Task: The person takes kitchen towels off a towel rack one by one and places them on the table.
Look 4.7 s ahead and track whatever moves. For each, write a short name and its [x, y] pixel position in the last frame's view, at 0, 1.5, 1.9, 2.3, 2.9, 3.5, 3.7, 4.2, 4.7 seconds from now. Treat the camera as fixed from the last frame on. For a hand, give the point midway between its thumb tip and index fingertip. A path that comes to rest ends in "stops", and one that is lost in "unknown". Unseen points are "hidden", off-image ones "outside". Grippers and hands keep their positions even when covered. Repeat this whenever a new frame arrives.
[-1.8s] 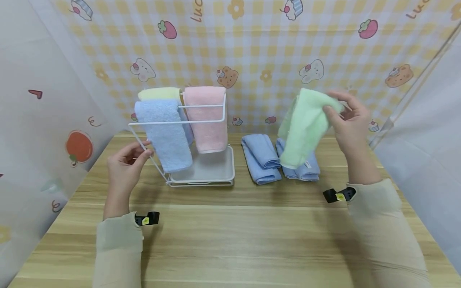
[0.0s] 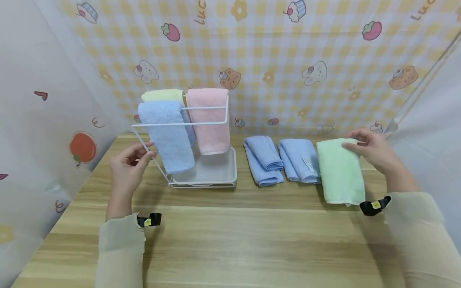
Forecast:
right hand: [343, 142] [336, 136] [337, 133] [326, 127] [287, 111] [236, 97] [221, 96] [176, 98] [158, 102]

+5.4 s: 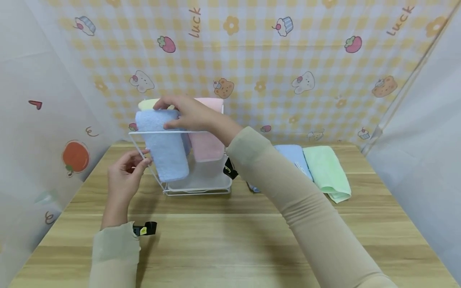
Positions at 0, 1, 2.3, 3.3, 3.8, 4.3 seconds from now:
light blue towel: [165, 144] [173, 144] [169, 135] [176, 117] [191, 107] [210, 97]
right hand: [154, 118] [161, 115] [159, 104] [183, 91] [211, 82] [240, 77]

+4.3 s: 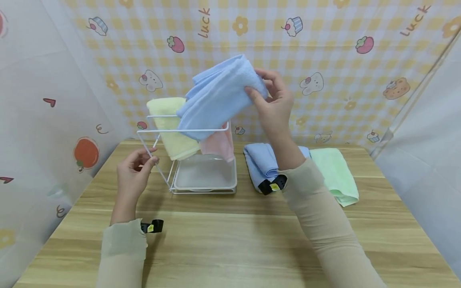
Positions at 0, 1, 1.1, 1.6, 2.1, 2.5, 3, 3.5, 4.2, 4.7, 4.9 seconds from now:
light blue towel: [218, 97] [259, 97] [262, 99] [278, 115] [290, 153] [295, 180] [292, 207] [279, 210] [277, 206] stops
right hand: [249, 78] [296, 86] [297, 89] [313, 100] [315, 130] [309, 151] [294, 170] [274, 175] stops

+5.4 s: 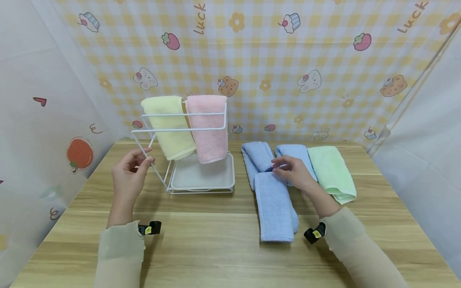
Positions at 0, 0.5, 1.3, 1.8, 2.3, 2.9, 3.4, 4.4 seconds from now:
pink towel: [208, 129] [208, 129] [208, 129] [208, 129] [208, 129] [210, 130] [212, 126] [206, 116]
right hand: [271, 166] [263, 144] [228, 98] [202, 97] [198, 99] [200, 102] [204, 99] [207, 91]

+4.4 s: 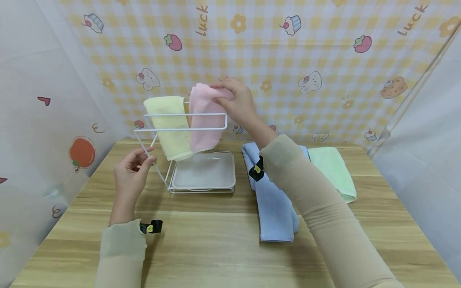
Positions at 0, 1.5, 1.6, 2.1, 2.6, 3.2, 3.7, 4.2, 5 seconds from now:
pink towel: [207, 116] [231, 92] [234, 91] [253, 89] [272, 100] [304, 130] [316, 162] [323, 194] [322, 215]
right hand: [209, 91] [255, 75] [258, 75] [279, 78] [298, 86] [326, 106] [329, 131] [328, 158] [319, 181]

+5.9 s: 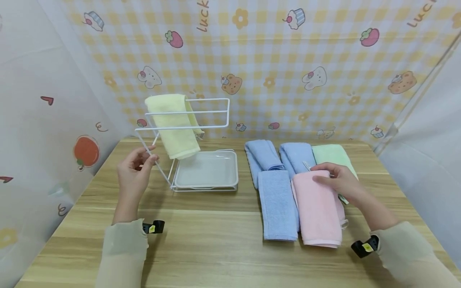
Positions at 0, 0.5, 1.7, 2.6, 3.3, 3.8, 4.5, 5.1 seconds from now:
pink towel: [318, 208] [318, 209] [312, 217] stops
right hand: [311, 175] [313, 174] [302, 157] [257, 109] [214, 88] [182, 93] [163, 97] [165, 100]

